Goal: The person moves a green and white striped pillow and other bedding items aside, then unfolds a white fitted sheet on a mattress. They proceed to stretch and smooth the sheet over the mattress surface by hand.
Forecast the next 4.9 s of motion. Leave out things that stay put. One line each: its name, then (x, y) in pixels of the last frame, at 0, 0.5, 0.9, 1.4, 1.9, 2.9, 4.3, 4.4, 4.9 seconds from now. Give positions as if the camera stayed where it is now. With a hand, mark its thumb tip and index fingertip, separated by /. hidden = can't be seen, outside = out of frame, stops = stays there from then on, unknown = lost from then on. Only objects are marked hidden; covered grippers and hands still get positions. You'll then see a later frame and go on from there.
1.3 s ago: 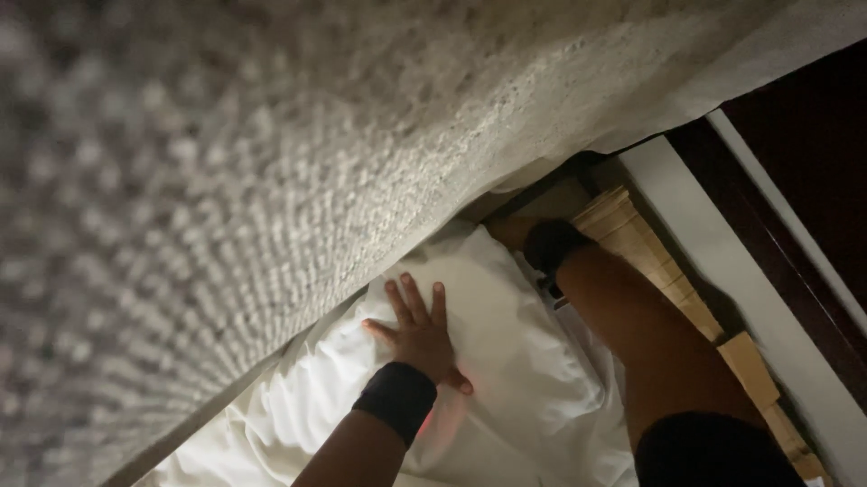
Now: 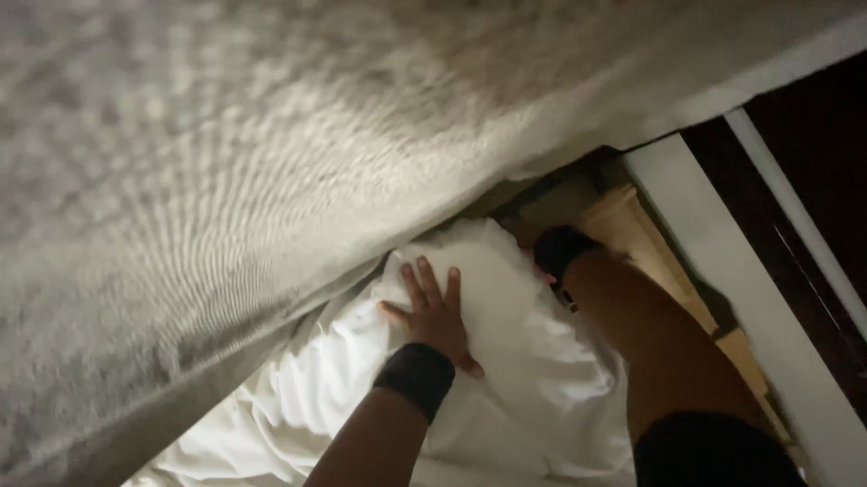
white fitted sheet: (454, 413) (452, 448) (456, 473) (443, 459) (432, 426) (412, 461) (380, 450) (376, 441) (411, 434)
left hand: (481, 376)/(451, 269) (492, 386)/(461, 268) (504, 393)/(472, 270) (503, 383)/(482, 263) (429, 403)/(407, 299) outside/(560, 415) (558, 461)/(556, 396) (557, 462)/(557, 394) (569, 445)/(572, 384)
right hand: (508, 224)/(525, 237) (560, 234)/(562, 265) (578, 419)/(579, 305) (565, 374)/(579, 284) (574, 344)/(571, 277) outside/(653, 434) outside/(634, 416) outside/(635, 414) outside/(650, 410)

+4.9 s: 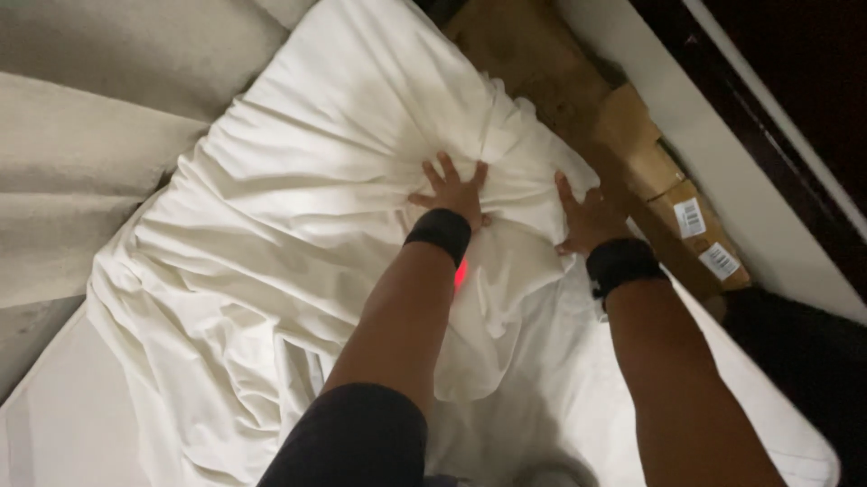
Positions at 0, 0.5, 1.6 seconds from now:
white fitted sheet: (332, 237) (322, 264) (332, 304)
left hand: (488, 223)/(483, 165) (461, 258)/(448, 199) (343, 406)/(320, 380)
right hand: (556, 257)/(561, 173) (565, 244)/(571, 170) (500, 415)/(514, 359)

